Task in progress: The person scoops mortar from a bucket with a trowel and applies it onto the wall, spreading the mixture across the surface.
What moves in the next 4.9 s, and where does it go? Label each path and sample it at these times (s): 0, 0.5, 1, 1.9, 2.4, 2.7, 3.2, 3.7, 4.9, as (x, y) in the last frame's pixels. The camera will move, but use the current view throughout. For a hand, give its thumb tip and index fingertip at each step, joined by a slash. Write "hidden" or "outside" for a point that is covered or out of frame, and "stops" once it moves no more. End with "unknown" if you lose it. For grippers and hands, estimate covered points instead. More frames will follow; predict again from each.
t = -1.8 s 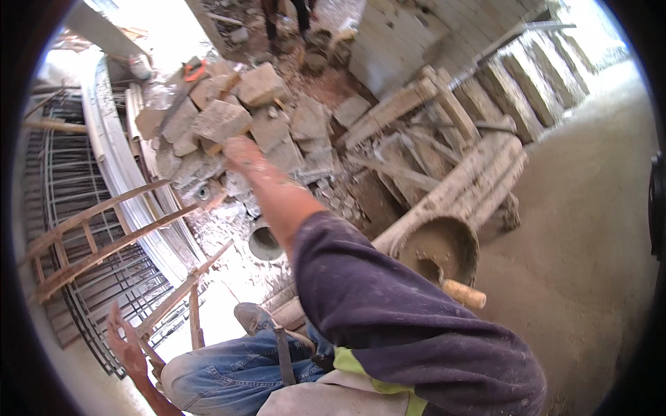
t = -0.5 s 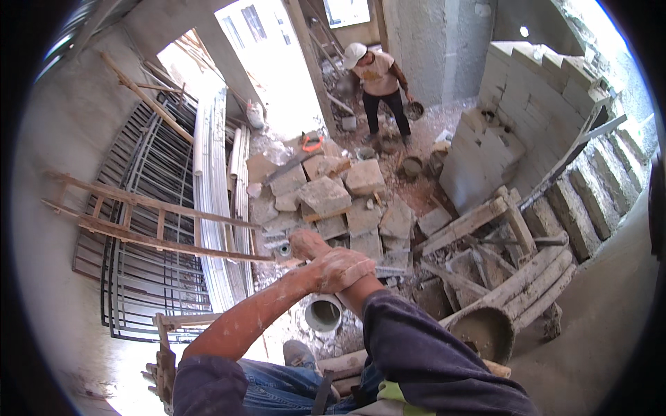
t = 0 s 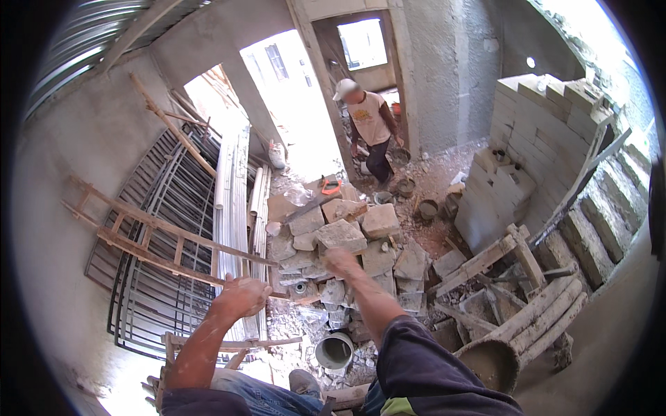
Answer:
trowel with wooden handle: hidden hidden hidden hidden hidden hidden hidden (480, 380) (514, 394)
left hand: (270, 291)/(267, 286) (296, 311)/(305, 289) (320, 314)/(317, 315) (312, 326)/(319, 307) (306, 319)/(312, 310) (311, 311)/(316, 303) (315, 325)/(323, 316) (300, 356)/(318, 339) (315, 351)/(321, 335)
right hand: (331, 264)/(332, 262) (361, 255)/(363, 254) (387, 258)/(388, 258) (379, 253)/(380, 256) (374, 255)/(374, 259) (378, 254)/(378, 256) (400, 230)/(402, 226) (486, 393)/(501, 391) outside/(528, 411)

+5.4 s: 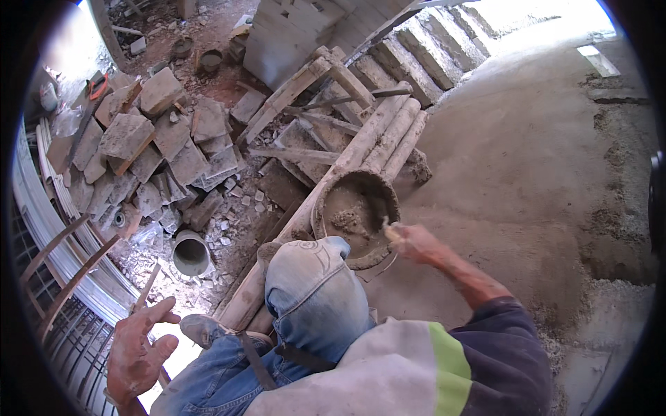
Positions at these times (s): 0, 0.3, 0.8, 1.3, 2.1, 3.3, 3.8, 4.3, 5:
trowel with wooden handle: (385, 227) (373, 244) (374, 242) (375, 239) (375, 241) (398, 216) (383, 235) (360, 257) (393, 223)
left hand: (180, 341)/(166, 301) (190, 334)/(182, 297) (198, 302)/(196, 269) (170, 315)/(164, 287) (176, 328)/(170, 291) (169, 329)/(160, 290) (169, 344)/(155, 303) (174, 304)/(163, 274) (159, 320)/(150, 285)
right hand: (402, 244)/(401, 235) (380, 255)/(378, 251) (373, 252)/(363, 254) (411, 245)/(384, 247) (388, 255)/(384, 238) (411, 258)/(416, 241) (393, 254)/(390, 242) (370, 257)/(362, 260) (414, 251)/(408, 232)

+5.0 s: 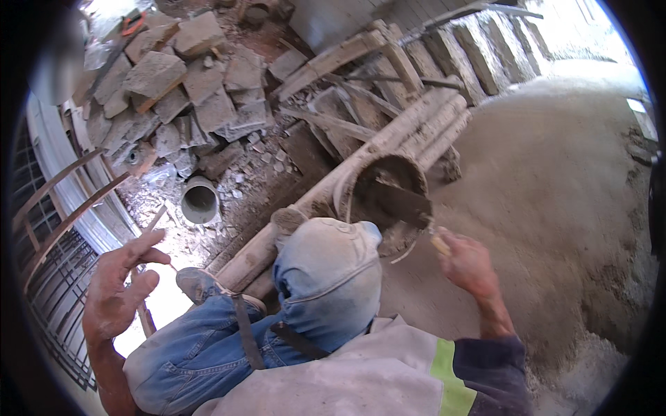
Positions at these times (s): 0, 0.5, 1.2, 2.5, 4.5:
trowel with wooden handle: (416, 216) (389, 228) (388, 242) (376, 233) (351, 235)
black mortar bucket: (385, 204) (385, 204) (385, 204) (385, 204) (341, 210)
left hand: (159, 286)/(153, 242) (183, 294)/(184, 249) (174, 261)/(169, 229) (181, 282)/(177, 234) outside
right hand: (431, 250)/(429, 229) (401, 248)/(398, 241) (420, 260)/(400, 258) (397, 259)/(392, 241) (398, 226)/(391, 222)

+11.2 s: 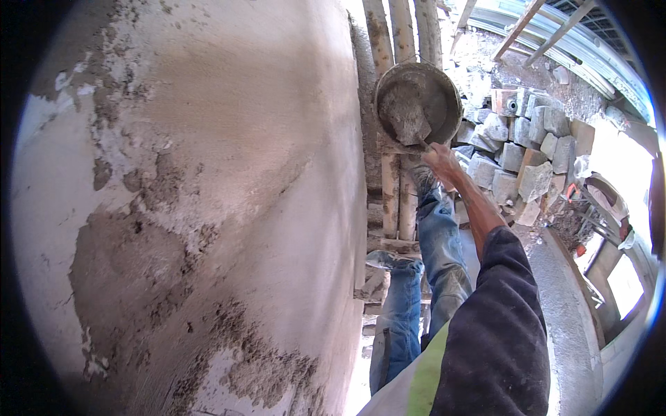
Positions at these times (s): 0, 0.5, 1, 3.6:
trowel with wooden handle: (415, 133) (487, 148) (443, 151) (495, 178)
right hand: (424, 157)/(428, 156) (472, 190)/(467, 187) (454, 160)/(462, 161) (481, 215)/(472, 217)

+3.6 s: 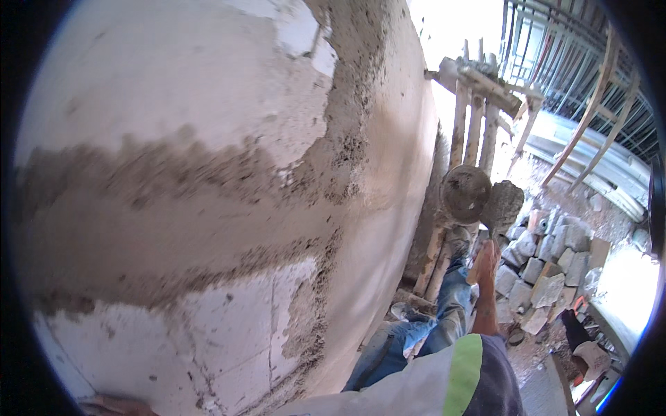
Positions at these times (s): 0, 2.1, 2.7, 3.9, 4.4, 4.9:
trowel with wooden handle: (497, 222) (467, 211) (524, 215) (482, 194) (461, 201) (496, 207)
right hand: (487, 242)/(482, 245) (465, 229)/(466, 228) (503, 239)/(500, 239) (479, 208)/(481, 209) (459, 224)/(461, 223) (487, 232)/(483, 231)

